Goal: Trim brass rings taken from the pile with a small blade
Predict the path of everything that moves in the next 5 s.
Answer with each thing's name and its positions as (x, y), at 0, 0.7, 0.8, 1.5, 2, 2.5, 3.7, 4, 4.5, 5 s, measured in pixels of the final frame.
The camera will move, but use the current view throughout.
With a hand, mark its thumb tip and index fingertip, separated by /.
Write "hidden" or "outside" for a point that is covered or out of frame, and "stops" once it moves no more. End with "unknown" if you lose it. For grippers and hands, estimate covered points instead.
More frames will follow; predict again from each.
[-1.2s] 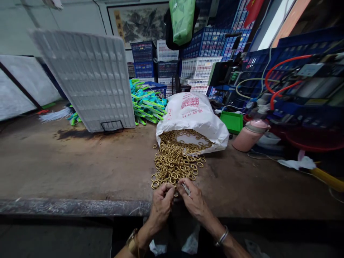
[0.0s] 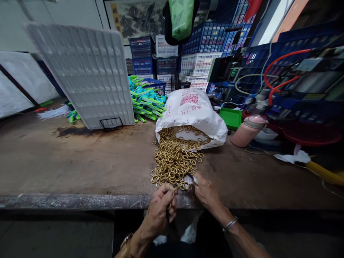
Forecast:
small blade with white handle: (194, 180) (190, 182) (190, 182) (183, 185) (180, 192) (190, 179) (171, 183) (177, 180) (176, 182) (174, 190)
handful of brass rings: (169, 206) (166, 204) (167, 203) hidden hidden (166, 206) (163, 198) (163, 199) (162, 203) (162, 203)
left hand: (173, 189)/(172, 194) (170, 188)/(170, 193) (172, 188)/(172, 191) (173, 187)/(172, 197) (171, 186)/(171, 194) (169, 189)/(171, 198) (165, 183)/(166, 186) (168, 183)/(168, 188) (165, 186)/(167, 193) (164, 186)/(165, 192)
right hand: (195, 183)/(191, 183) (189, 183)/(188, 184) (186, 182)/(186, 184) (173, 185)/(176, 190) (181, 195)/(176, 195) (191, 183)/(188, 184) (171, 185)/(169, 187) (169, 179)/(171, 188) (168, 181)/(171, 188) (174, 192)/(171, 194)

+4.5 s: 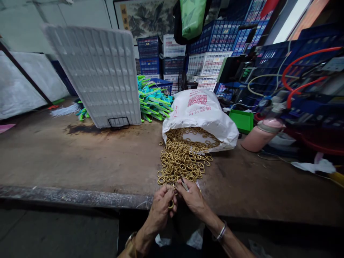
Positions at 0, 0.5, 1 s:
small blade with white handle: (184, 185) (182, 193) (191, 185)
handful of brass rings: (170, 205) (170, 205) (162, 203)
left hand: (173, 188)/(175, 195) (173, 188)/(173, 194) (163, 188)/(166, 195)
right hand: (176, 183)/(178, 190) (182, 195)/(178, 197) (195, 191)/(189, 188)

